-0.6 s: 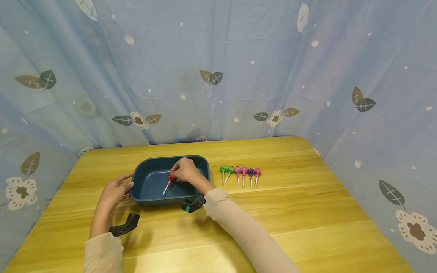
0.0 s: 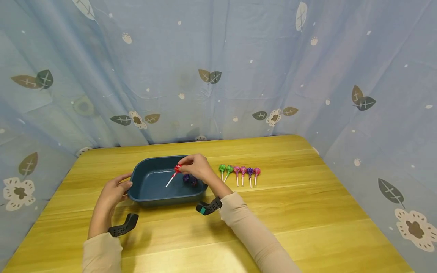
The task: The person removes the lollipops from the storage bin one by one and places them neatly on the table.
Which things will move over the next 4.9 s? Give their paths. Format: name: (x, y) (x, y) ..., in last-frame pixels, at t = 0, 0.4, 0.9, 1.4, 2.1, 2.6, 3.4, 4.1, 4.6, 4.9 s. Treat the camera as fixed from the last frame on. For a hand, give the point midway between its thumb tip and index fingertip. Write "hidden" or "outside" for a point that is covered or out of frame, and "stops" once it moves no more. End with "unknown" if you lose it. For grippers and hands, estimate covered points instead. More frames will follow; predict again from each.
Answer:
red lollipop: (177, 170) (189, 166) (203, 164) (211, 162) (228, 158) (240, 159) (260, 165) (265, 170) stops
right hand: (176, 168) (189, 163) (203, 161) (212, 159) (227, 153) (240, 155) (261, 159) (264, 166) stops

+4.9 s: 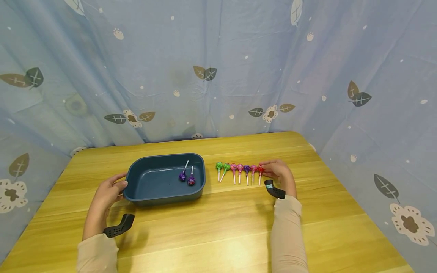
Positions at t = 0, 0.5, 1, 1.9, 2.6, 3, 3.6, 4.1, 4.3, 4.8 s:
right hand: (259, 165) (259, 165) (261, 163) (261, 159) (246, 156) (224, 158) (189, 165) (176, 168) stops

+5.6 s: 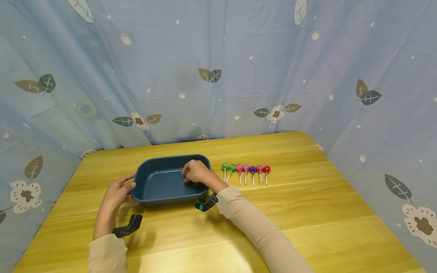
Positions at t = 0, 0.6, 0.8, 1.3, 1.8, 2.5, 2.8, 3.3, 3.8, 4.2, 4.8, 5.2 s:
purple lollipop: hidden hidden hidden (184, 181) (182, 171) (183, 165) (186, 165) (193, 164) (210, 164) (223, 166) (238, 167) (245, 165)
right hand: (181, 178) (177, 181) (178, 182) (177, 179) (175, 167) (178, 158) (181, 158) (190, 158) (208, 158) (222, 160) (237, 160) (245, 158)

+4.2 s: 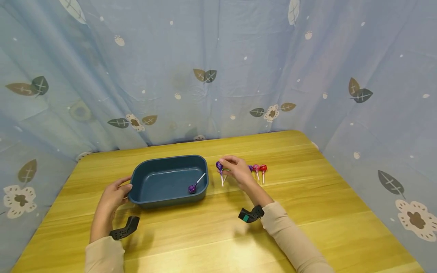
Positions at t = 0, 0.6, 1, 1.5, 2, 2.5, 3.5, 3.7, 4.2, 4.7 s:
purple lollipop: (220, 166) (234, 167) (242, 164) (257, 160) (266, 162) (271, 166) (270, 169) stops
right hand: (218, 160) (234, 160) (241, 158) (257, 154) (267, 156) (271, 160) (270, 163) (270, 164) (272, 163) (273, 158)

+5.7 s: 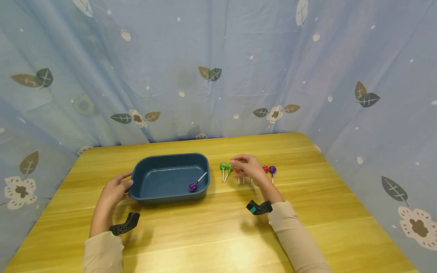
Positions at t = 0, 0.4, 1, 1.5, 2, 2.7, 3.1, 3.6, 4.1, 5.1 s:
purple lollipop: (193, 187) (193, 187) (193, 187) (193, 187) (187, 187) (182, 189) (180, 189) (179, 190) (175, 183) (188, 174)
right hand: (230, 161) (209, 161) (184, 170) (181, 173) (172, 171) (177, 182) (177, 186) (176, 187) (172, 183) (186, 172)

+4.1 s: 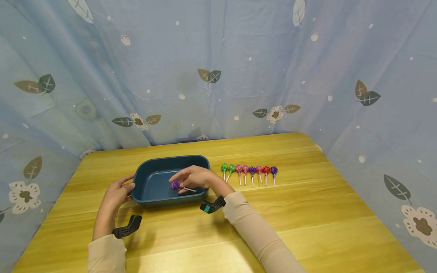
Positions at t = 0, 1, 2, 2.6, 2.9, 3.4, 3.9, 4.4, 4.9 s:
purple lollipop: (176, 185) (189, 175) (213, 175) (244, 174) (260, 172) (280, 171) stops
right hand: (174, 185) (187, 174) (211, 173) (242, 173) (260, 171) (278, 169) (281, 173) stops

